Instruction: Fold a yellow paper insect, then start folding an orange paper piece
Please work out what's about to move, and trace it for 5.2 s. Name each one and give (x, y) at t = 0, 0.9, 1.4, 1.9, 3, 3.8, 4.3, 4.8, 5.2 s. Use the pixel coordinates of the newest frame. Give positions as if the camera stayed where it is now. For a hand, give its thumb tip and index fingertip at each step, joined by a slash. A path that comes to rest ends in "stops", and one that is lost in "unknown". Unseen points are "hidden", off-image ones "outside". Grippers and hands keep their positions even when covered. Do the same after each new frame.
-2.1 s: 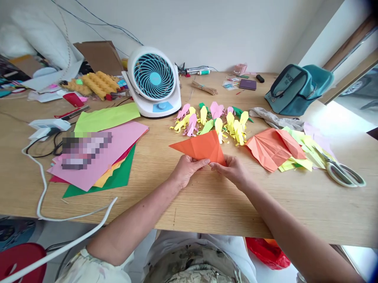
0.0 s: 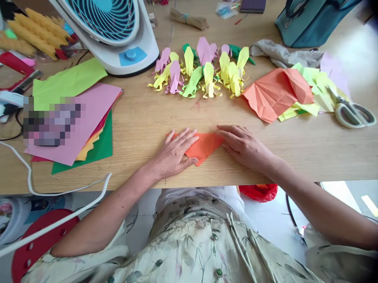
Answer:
left hand: (199, 161)/(201, 138) (197, 152)/(204, 150) (195, 149)/(198, 149) (192, 141)/(192, 145) (190, 141)/(189, 148) (186, 137)/(187, 141) stops
right hand: (225, 144)/(214, 133) (223, 144)/(217, 144) (226, 142)/(223, 145) (229, 140)/(227, 142) (239, 136)/(235, 137) (228, 141)/(230, 141) (230, 141)/(230, 140) (227, 156)/(221, 134) (226, 156)/(224, 138)

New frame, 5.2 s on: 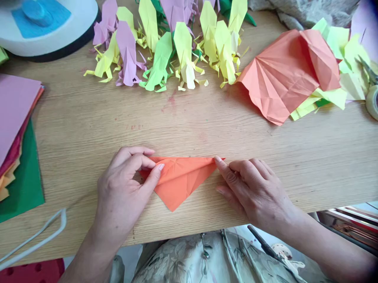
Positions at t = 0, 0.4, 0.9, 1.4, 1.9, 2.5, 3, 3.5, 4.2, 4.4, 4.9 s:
folded orange paper triangle: (177, 177) (177, 177) (178, 176) (176, 177) (176, 176) (176, 176) (179, 177) (184, 171) stops
left hand: (156, 165)/(155, 172) (157, 166)/(155, 173) (157, 166)/(155, 173) (156, 165)/(155, 173) (156, 163)/(155, 170) (156, 163)/(154, 168) (162, 171)/(173, 166) (176, 192)/(179, 168) (199, 195)/(198, 158) (203, 198)/(211, 156) (204, 198)/(214, 157)

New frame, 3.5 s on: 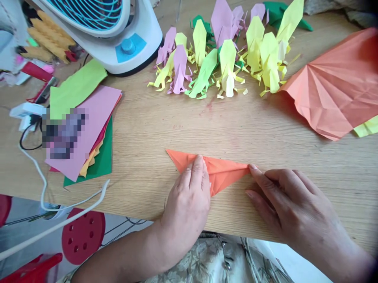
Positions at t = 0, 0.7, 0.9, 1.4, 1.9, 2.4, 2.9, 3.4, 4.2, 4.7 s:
left hand: (203, 187)/(208, 167) (224, 196)/(229, 160) (227, 200)/(242, 160) (228, 201)/(245, 162) (227, 198)/(213, 161) (228, 198)/(214, 160) (228, 197)/(214, 161) (228, 194)/(215, 162) (227, 196)/(215, 161) (233, 215)/(222, 166)
right hand: (253, 191)/(250, 166) (253, 189)/(249, 168) (254, 189)/(250, 168) (254, 189)/(250, 167) (254, 189)/(251, 167) (255, 189)/(252, 168) (248, 192)/(249, 168) (229, 203)/(233, 173) (228, 191)/(217, 168) (240, 192)/(225, 172)

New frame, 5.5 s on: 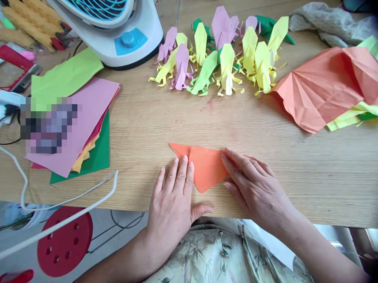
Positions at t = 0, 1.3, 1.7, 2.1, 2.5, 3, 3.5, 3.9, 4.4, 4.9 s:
folded orange paper triangle: (204, 164) (210, 165) (206, 182) (201, 204) (184, 235) (172, 145) (209, 165) (218, 129) stops
left hand: (216, 207)/(192, 164) (221, 189)/(205, 150) (214, 214)/(202, 166) (192, 217)/(197, 192) (172, 221)/(188, 204) (171, 159)/(177, 145) (199, 159)/(205, 151) (215, 127)/(210, 120) (210, 125)/(201, 115) (213, 127)/(205, 123)
right hand: (226, 181)/(222, 157) (226, 181)/(221, 157) (235, 198)/(227, 172) (230, 229)/(219, 212) outside (209, 159)/(213, 149) (230, 147)/(220, 143) (249, 103)/(236, 98) (226, 122)/(229, 120) (227, 119)/(230, 122)

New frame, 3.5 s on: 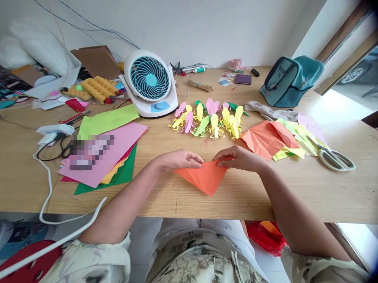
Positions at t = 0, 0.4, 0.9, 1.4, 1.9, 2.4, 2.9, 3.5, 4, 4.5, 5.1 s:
folded orange paper triangle: (207, 175) (211, 154) (211, 152) (211, 153) (208, 147) (208, 145) (205, 147) (204, 152) stops
left hand: (203, 167)/(205, 167) (210, 152)/(207, 150) (207, 152)/(202, 147) (209, 152)/(204, 152) (203, 146)/(199, 147) (203, 146)/(202, 145) (199, 144)/(199, 144) (197, 147)/(197, 147) (203, 147)/(195, 144) stops
right hand: (219, 165)/(213, 163) (225, 142)/(220, 139) (216, 150)/(217, 150) (216, 148)/(218, 151) (216, 148)/(217, 148) (218, 146)/(221, 148) (217, 146)/(221, 148) (220, 144)/(224, 146) (220, 144)/(223, 145) stops

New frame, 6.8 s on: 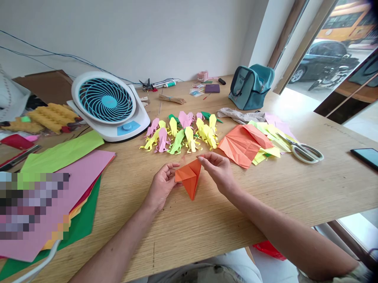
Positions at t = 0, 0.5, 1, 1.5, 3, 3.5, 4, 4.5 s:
folded orange paper triangle: (190, 176) (190, 176) (187, 177) (185, 177) (183, 205) (185, 210) stops
left hand: (185, 174)/(179, 167) (183, 173)/(179, 166) (180, 176)/(180, 168) (182, 172)/(180, 170) (175, 199)/(178, 189) (178, 203)/(180, 201) stops
right hand: (198, 157)/(199, 162) (199, 157)/(201, 164) (199, 158)/(202, 161) (199, 158)/(201, 161) (203, 194)/(206, 196) (209, 198)/(207, 198) (220, 202)/(212, 201) (219, 211)/(208, 197)

